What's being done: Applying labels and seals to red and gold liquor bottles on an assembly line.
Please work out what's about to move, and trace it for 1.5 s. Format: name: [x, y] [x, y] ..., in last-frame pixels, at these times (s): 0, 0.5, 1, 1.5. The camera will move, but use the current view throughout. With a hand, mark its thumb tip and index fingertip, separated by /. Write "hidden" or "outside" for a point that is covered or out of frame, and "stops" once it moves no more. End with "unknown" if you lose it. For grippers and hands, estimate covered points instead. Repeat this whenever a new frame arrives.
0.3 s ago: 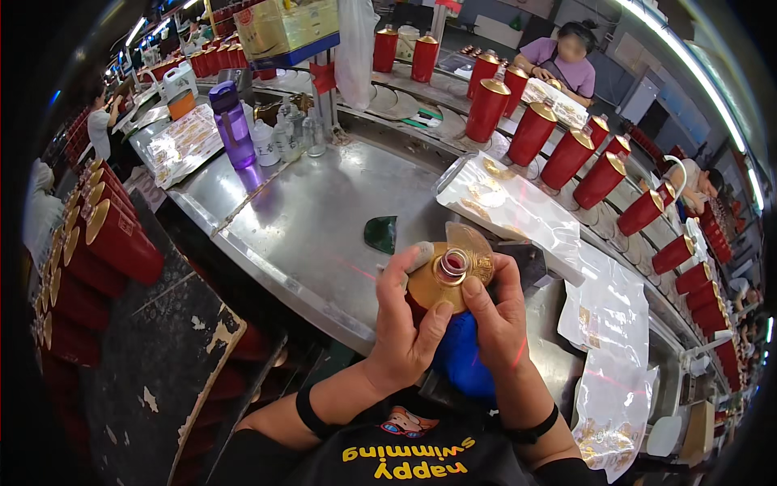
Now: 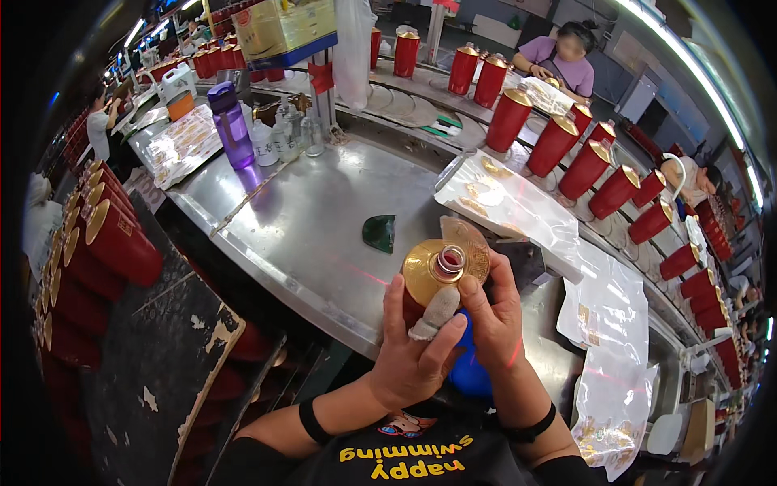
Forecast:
translucent gold-patterned label: [469, 248] [470, 243] [477, 260] [481, 265]
left hand: [459, 343]/[455, 314] [452, 339]/[454, 312] [439, 313]/[394, 248] [437, 307]/[399, 240]
right hand: [460, 281]/[464, 260] [461, 281]/[462, 254] [454, 298]/[464, 279] [457, 288]/[461, 264]

